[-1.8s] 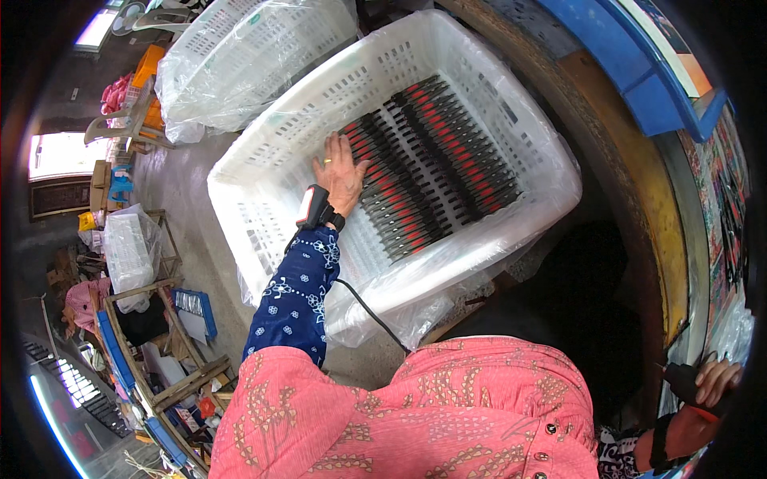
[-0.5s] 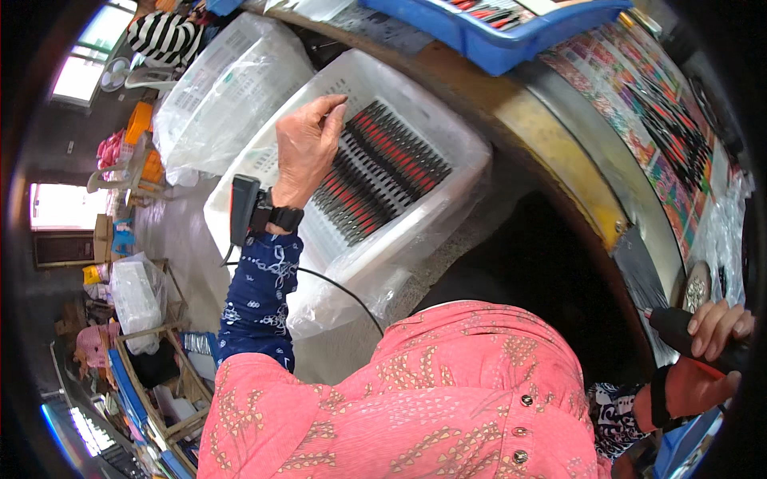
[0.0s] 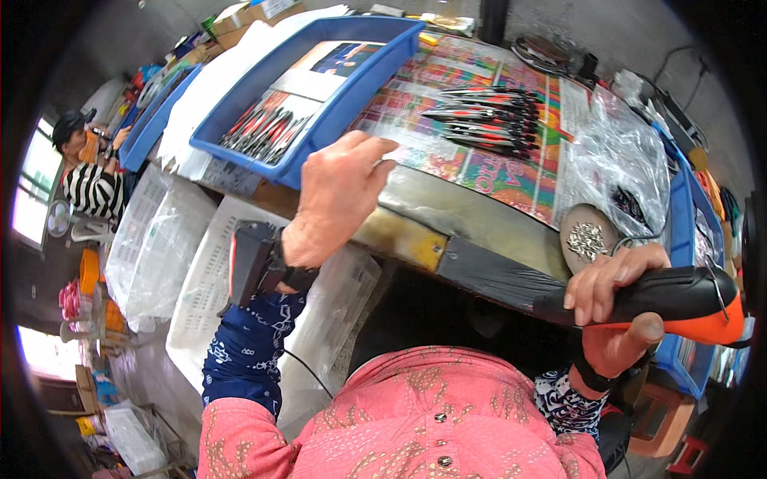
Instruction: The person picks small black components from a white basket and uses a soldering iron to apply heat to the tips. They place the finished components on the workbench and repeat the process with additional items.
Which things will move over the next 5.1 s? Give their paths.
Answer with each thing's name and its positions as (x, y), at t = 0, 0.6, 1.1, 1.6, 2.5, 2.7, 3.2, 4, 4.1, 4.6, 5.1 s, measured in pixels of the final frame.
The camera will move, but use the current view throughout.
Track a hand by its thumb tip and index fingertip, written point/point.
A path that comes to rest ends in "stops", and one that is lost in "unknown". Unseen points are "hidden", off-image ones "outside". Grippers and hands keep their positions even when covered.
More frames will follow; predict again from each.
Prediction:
black and orange electric screwdriver: (653, 302) (676, 302) (675, 304) (665, 317) (599, 307) (588, 299) (577, 299) (569, 280) (573, 278) stops
black and red drawing compass: hidden hidden (491, 92) (475, 237) (477, 295) stops
left hand: (389, 161)/(393, 145) (473, 118)/(476, 108) (472, 105)/(470, 94) (476, 244)/(474, 227) (478, 298)/(477, 301) (479, 299)/(477, 302) (479, 301)/(478, 304) stops
right hand: (656, 331)/(628, 260) (654, 325)/(640, 268) (650, 327)/(641, 267) (683, 355)/(632, 265) (626, 354)/(579, 242) (623, 341)/(571, 234) (621, 330)/(561, 232) (595, 304)/(539, 224) (632, 295)/(542, 217) (659, 371)/(559, 239) (649, 369)/(557, 241)

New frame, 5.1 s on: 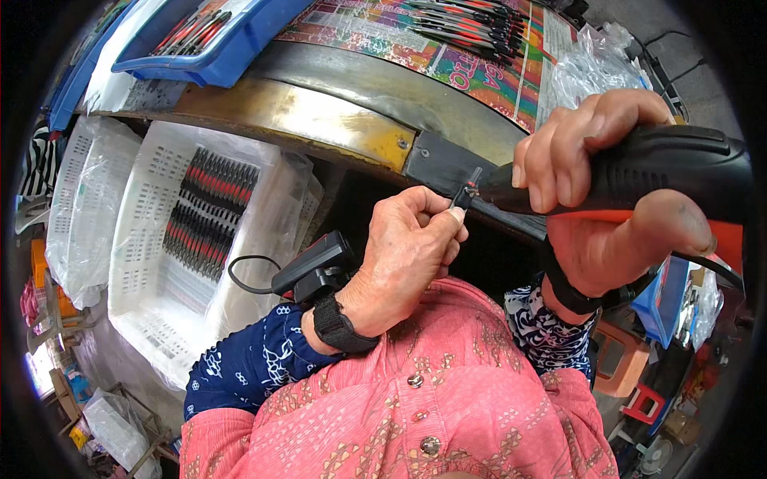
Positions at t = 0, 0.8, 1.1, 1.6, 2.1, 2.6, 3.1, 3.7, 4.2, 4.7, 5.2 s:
black and orange electric screwdriver: (629, 180) (618, 144) (619, 148) (696, 200) (715, 216) (705, 200) (697, 205) (697, 209) (696, 229) (673, 231) (655, 213)
black and red drawing compass: (459, 204) (460, 205) (459, 206) (449, 205) (329, 53) (321, 54) stops
black and red drawing compass: hidden hidden hidden hidden hidden hidden hidden (468, 33) (470, 155) (445, 223) (457, 204)
left hand: (461, 213)/(457, 219) (463, 211)/(459, 219) (464, 212)/(459, 218) (451, 215)/(440, 195) (336, 57)/(330, 41) (458, 39)/(461, 24) (468, 46)/(472, 35) (471, 39)/(471, 23) (473, 178)/(464, 158) (455, 208)/(452, 214) (462, 210)/(456, 219)
right hand: (707, 302)/(600, 129) (695, 247)/(553, 87) (685, 222)/(539, 75) (746, 268)/(635, 102) (728, 237)/(664, 142) (721, 217)/(656, 144) (706, 211)/(650, 156) (691, 206)/(657, 158) (733, 265)/(656, 155) (723, 289)/(624, 129) (716, 264)/(607, 121)

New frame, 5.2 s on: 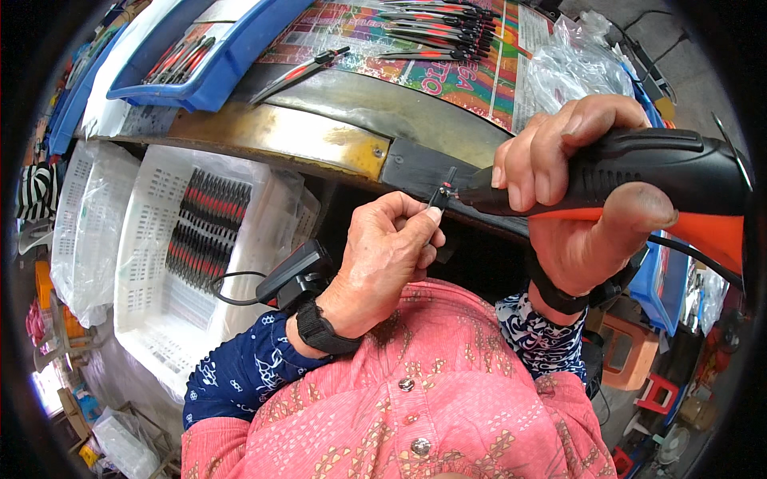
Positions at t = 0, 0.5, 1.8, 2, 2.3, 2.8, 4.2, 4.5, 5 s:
black and orange electric screwdriver: (611, 182) (602, 162) (591, 154) (588, 152) (586, 152) (580, 129) (683, 199) (680, 186) (679, 182)
black and red drawing compass: (435, 206) (439, 205) (437, 204) (438, 203) (436, 204) (439, 205) (308, 75) stops
left hand: (439, 211)/(435, 221) (443, 214)/(436, 224) (442, 211)/(437, 224) (442, 211)/(437, 224) (442, 212)/(436, 224) (443, 210)/(438, 225) (320, 78)/(311, 65) (339, 56)/(339, 36) (437, 62)/(433, 50)
right hand: (687, 223)/(556, 99) (651, 171)/(535, 105) (668, 197)/(528, 90) (670, 192)/(526, 87) (669, 189)/(531, 86) (647, 123)/(515, 93) (710, 216)/(621, 131) (641, 180)/(629, 132) (672, 171)/(620, 132)

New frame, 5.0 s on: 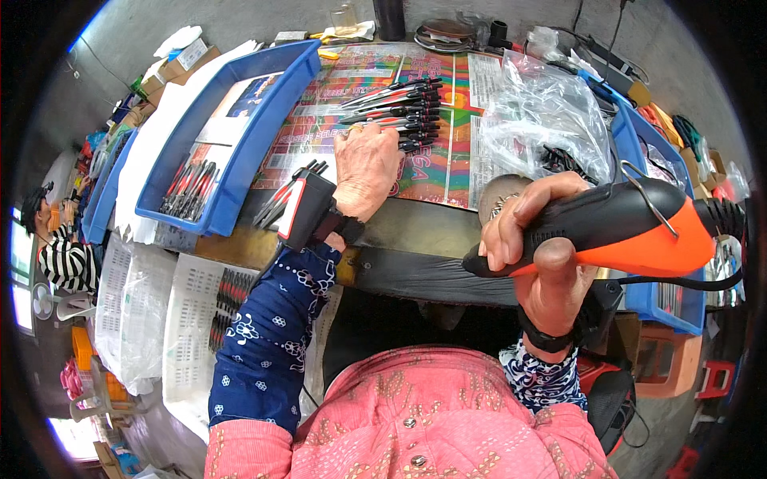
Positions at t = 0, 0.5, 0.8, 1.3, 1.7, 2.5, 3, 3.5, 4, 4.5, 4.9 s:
black and orange electric screwdriver: (593, 234) (589, 256) (526, 297) (460, 312) (456, 303) (453, 283) (456, 287) (415, 302) (415, 298) (406, 287) (405, 280)
black and red drawing compass: (393, 145) (398, 208) (398, 302) (398, 306) (398, 303) (396, 303) (394, 306) (387, 307) (380, 310) stops
left hand: (397, 154)/(390, 144) (403, 217)/(402, 198) (405, 305)/(404, 299) (408, 300)/(409, 305) (413, 301)/(413, 305) stops
right hand: (553, 244)/(526, 200) (578, 274)/(527, 206) (565, 344)/(495, 219) (475, 373)/(439, 225) (473, 355)/(432, 227) (464, 310)/(431, 222) (467, 320)/(430, 226) (497, 415)/(395, 254) (414, 356)/(403, 220) (388, 344)/(396, 222) (376, 331)/(390, 223)

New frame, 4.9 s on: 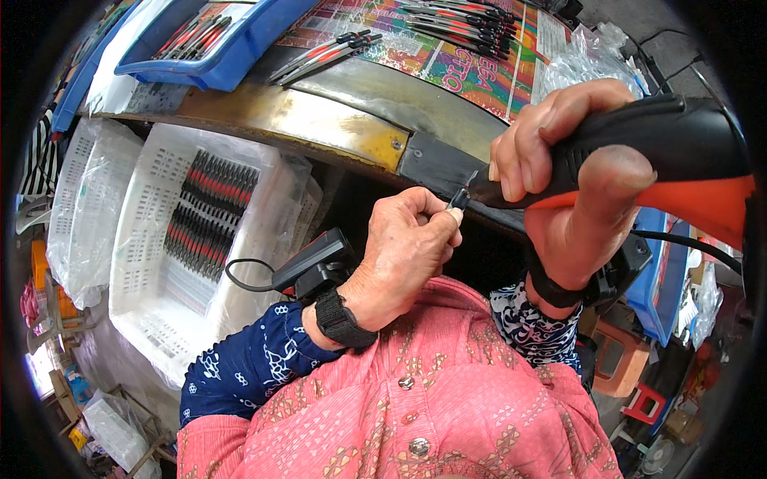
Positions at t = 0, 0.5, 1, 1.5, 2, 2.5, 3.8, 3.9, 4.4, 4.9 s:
black and orange electric screwdriver: (611, 159) (627, 165) (689, 229) (692, 213) (679, 199) (682, 194) (651, 215) (645, 210) (635, 198) (623, 186)
black and red drawing compass: (457, 205) (465, 217) (379, 105) (343, 53) hidden hidden (372, 65) stops
black and red drawing compass: hidden hidden hidden hidden hidden (452, 46) (448, 205) (450, 201) stops
left hand: (459, 214)/(453, 221) (462, 211)/(457, 222) (378, 113)/(368, 95) (355, 54)/(353, 46) (459, 43)/(455, 34) (456, 56)/(450, 46) (451, 203)/(448, 216) (453, 202)/(451, 215) stops
right hand: (649, 200)/(544, 99) (634, 193)/(546, 105) (721, 276)/(641, 149) (700, 222)/(633, 154) (635, 188)/(641, 151) (685, 190)/(633, 145) (707, 271)/(604, 126) (703, 264)/(594, 124) (693, 237)/(584, 117) (685, 224)/(572, 114)

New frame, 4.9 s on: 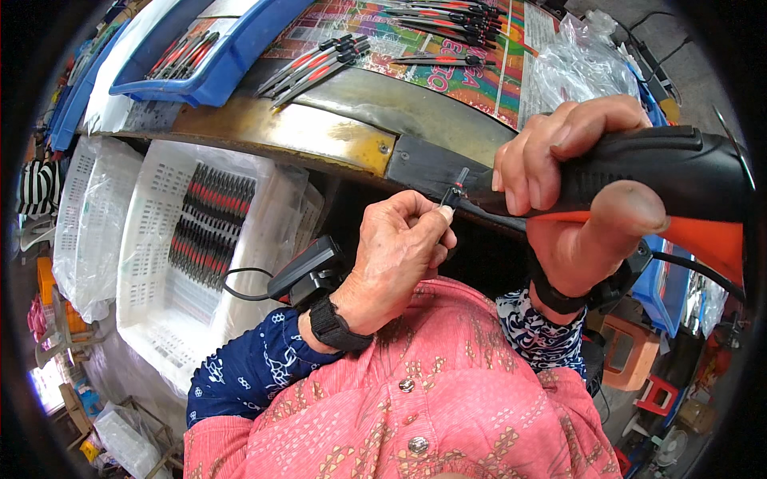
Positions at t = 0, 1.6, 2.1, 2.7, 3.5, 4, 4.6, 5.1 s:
black and orange electric screwdriver: (614, 182) (607, 171) (599, 149) (601, 146) (624, 130) (618, 125) (667, 184) (671, 220)
black and red drawing compass: (448, 204) (448, 203) (450, 204) (450, 205) (451, 207) (451, 206) (446, 205) (434, 217)
right hand: (682, 223)/(558, 107) (694, 229)/(554, 86) (662, 174)/(541, 100) (639, 162)/(534, 103) (561, 127)/(530, 104) (495, 92)/(511, 91) (659, 183)/(594, 65) (694, 235)/(627, 117)

